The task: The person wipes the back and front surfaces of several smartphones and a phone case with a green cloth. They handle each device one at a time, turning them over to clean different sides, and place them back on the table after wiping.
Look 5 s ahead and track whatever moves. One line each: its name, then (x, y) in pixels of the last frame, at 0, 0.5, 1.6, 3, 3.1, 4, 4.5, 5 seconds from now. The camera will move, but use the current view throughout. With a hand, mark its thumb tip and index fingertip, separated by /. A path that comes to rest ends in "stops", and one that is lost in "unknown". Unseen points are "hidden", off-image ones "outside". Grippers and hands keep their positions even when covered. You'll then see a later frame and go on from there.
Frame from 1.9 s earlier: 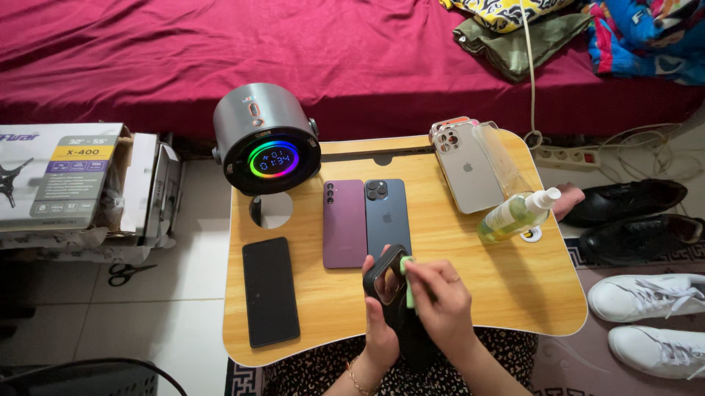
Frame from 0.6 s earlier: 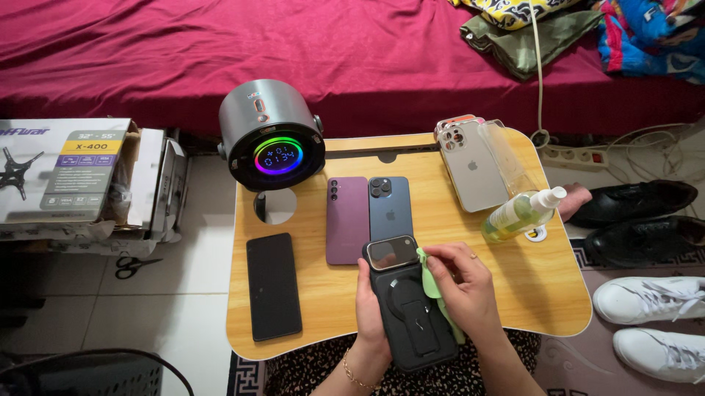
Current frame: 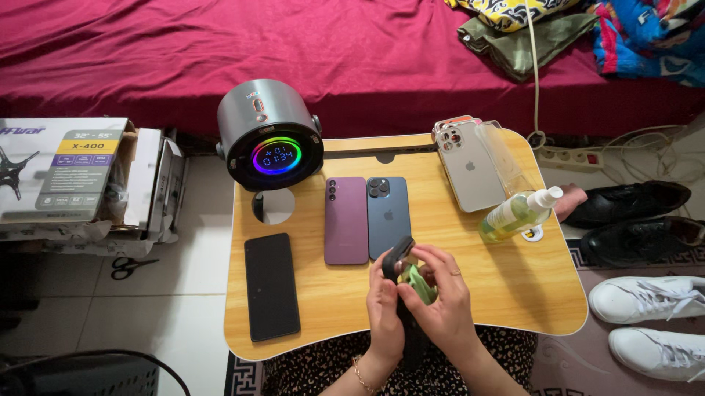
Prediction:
black phone case: (405, 297) (410, 305) (443, 303) (441, 304) (440, 305) (431, 311) (430, 307) (423, 306)
green cloth: (419, 284) (453, 281) hidden (444, 262) (443, 265) (427, 260) (443, 306) (428, 283)
left hand: (385, 281)/(398, 253) (379, 263)/(405, 253) (451, 271)/(442, 241) (443, 270)/(436, 242) (443, 270)/(435, 243) (417, 276)/(416, 250) (410, 273)/(409, 252) (408, 272)/(399, 244)
right hand: (404, 284)/(417, 251) (459, 244)/(463, 234) (440, 276)/(441, 264) (444, 277)/(442, 263) (444, 281)/(442, 268) (437, 276)/(431, 257) (448, 323)/(441, 308) (430, 310)/(423, 294)

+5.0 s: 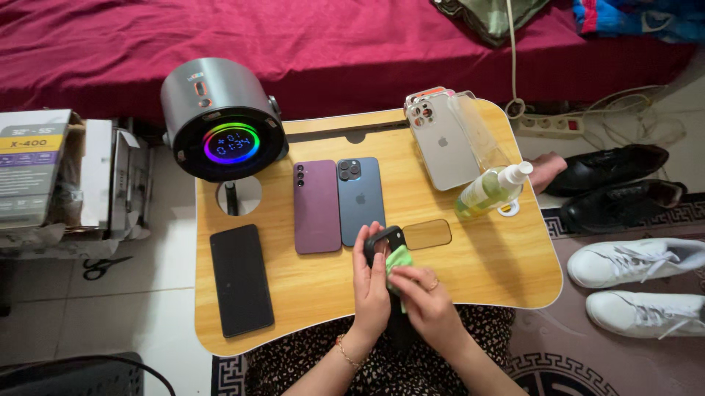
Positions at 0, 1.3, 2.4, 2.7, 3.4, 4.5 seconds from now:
black phone case: (394, 288) (392, 283) (398, 291) (403, 292) (412, 203) (399, 203)
green cloth: (399, 264) (427, 273) (391, 261) (385, 255) (416, 262) (404, 184)
left hand: (378, 254)/(368, 226) (349, 247)/(364, 217) (373, 250)/(375, 229) (377, 246)/(383, 227) (393, 163)/(376, 143) (411, 247)/(398, 222)
right hand: (402, 291)/(393, 276) (399, 257)/(399, 227) (395, 257)/(394, 243) (393, 248)/(392, 239) (419, 255)/(419, 245) (413, 189)/(405, 174)

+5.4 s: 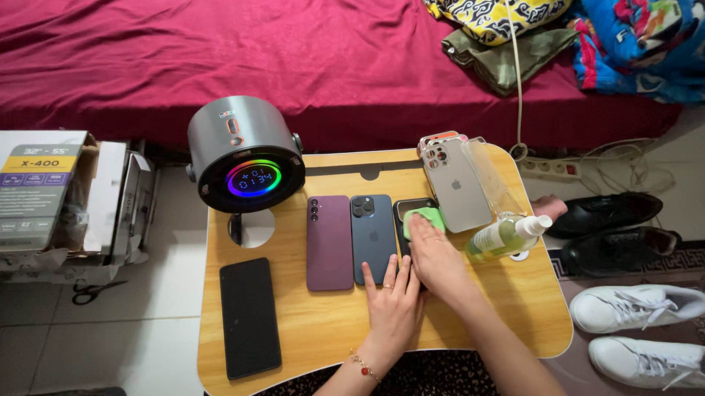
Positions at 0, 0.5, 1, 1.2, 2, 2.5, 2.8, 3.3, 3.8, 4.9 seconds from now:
black phone case: (410, 242) (413, 241) (416, 261) (430, 293) (414, 320) (427, 324) (423, 320) (422, 317) (402, 315) (418, 319)
green cloth: (424, 220) (418, 221) (423, 226) (431, 248) (419, 265) (425, 275) (431, 276) (423, 266) (400, 258) (436, 264)
left hand: (422, 293)/(413, 266) (420, 294)/(414, 267) (423, 303)/(421, 295) (409, 295)/(408, 284) (401, 287)/(380, 254) (415, 300)/(390, 270) (424, 334)/(392, 295) (414, 291)/(420, 269) (390, 290)/(394, 265) (391, 284)/(400, 271)
right hand: (414, 249)/(414, 219) (409, 254)/(406, 223) (399, 254)/(406, 221) (409, 278)/(415, 245) (428, 279)/(428, 266) (434, 278)/(435, 267) (419, 286)/(436, 265) (430, 289)/(430, 269) (395, 290)/(404, 252) (445, 288)/(446, 262)

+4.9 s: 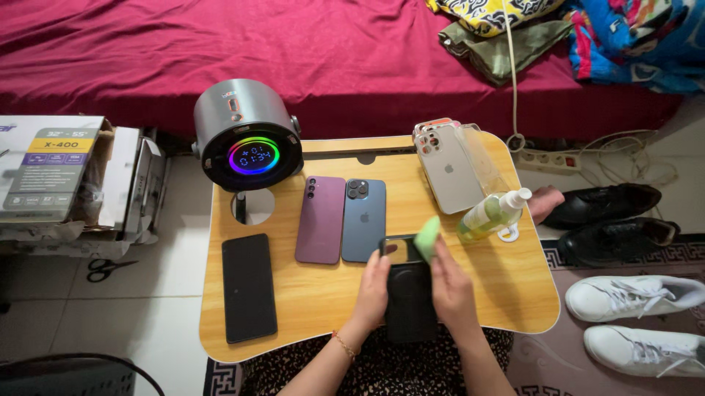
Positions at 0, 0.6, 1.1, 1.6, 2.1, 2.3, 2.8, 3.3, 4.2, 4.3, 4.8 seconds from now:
black phone case: (409, 288) (408, 277) (413, 226) (411, 212) stops
green cloth: (427, 238) (455, 272) (455, 298) (448, 298) (396, 198) (395, 205) (392, 183) (394, 209) (380, 195) (379, 193) (373, 183)
left hand: (385, 258)/(395, 248) (374, 247)/(390, 240) (396, 205)/(378, 188) (393, 241)/(375, 210) (392, 270)/(370, 237) (391, 271)/(367, 236) stops
right hand: (436, 260)/(438, 236) (489, 275)/(479, 260) (484, 288)/(470, 276) (446, 294)/(450, 269) (407, 188)/(414, 180) (375, 230)/(376, 205) (384, 203)/(372, 189) (389, 232)/(377, 218) (369, 216)/(355, 196) (369, 218)/(355, 197) (368, 197)/(353, 185)

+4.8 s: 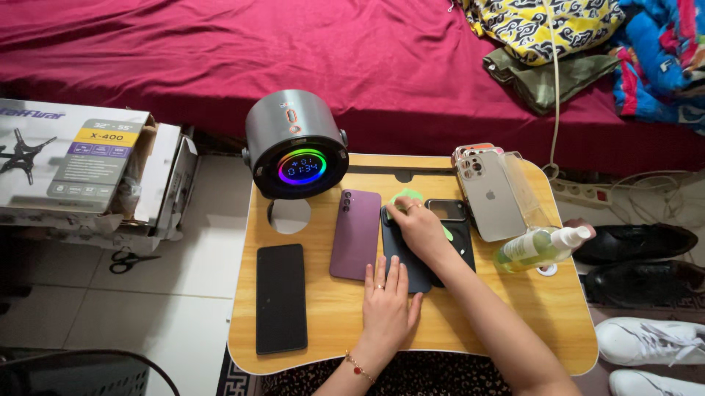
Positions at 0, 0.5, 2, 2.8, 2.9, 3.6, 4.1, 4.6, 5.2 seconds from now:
green cloth: (410, 205) (416, 207) (430, 214) (417, 216) (420, 218) (435, 213) (436, 228) (422, 219) (420, 214)
right hand: (403, 219)/(390, 205) (414, 220)/(403, 211) (412, 222)/(407, 212) (402, 241)/(389, 223) (406, 243)/(392, 224) (425, 228)/(415, 219) (420, 253)/(411, 234) (414, 236)/(399, 224) (414, 228)/(404, 217)

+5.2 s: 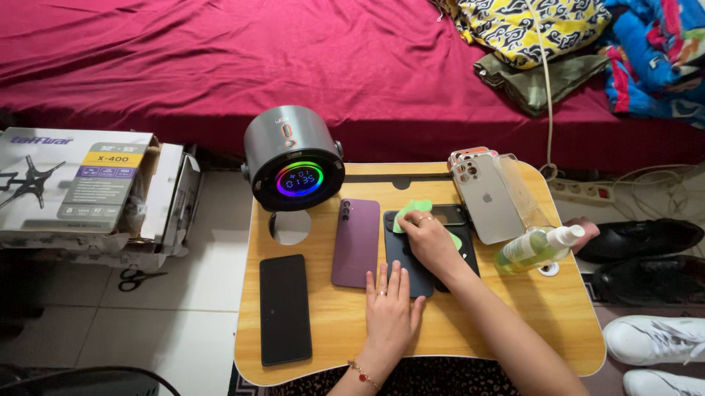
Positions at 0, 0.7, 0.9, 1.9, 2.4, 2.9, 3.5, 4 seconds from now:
green cloth: (418, 217) (413, 219) (415, 220) (415, 219) (430, 228) (435, 273) (416, 217) (420, 265)
left hand: (422, 298)/(402, 270) (421, 300)/(403, 270) (420, 299)/(402, 270) (420, 299)/(401, 269) (420, 299)/(401, 270) (413, 303)/(402, 271) (415, 297)/(399, 275) (406, 298)/(394, 272)
right hand: (412, 231)/(402, 221) (406, 237)/(393, 225) (405, 240)/(394, 226) (409, 233)/(398, 216) (415, 241)/(414, 227) (415, 297)/(413, 275) (410, 228)/(409, 222) (408, 291)/(398, 273)

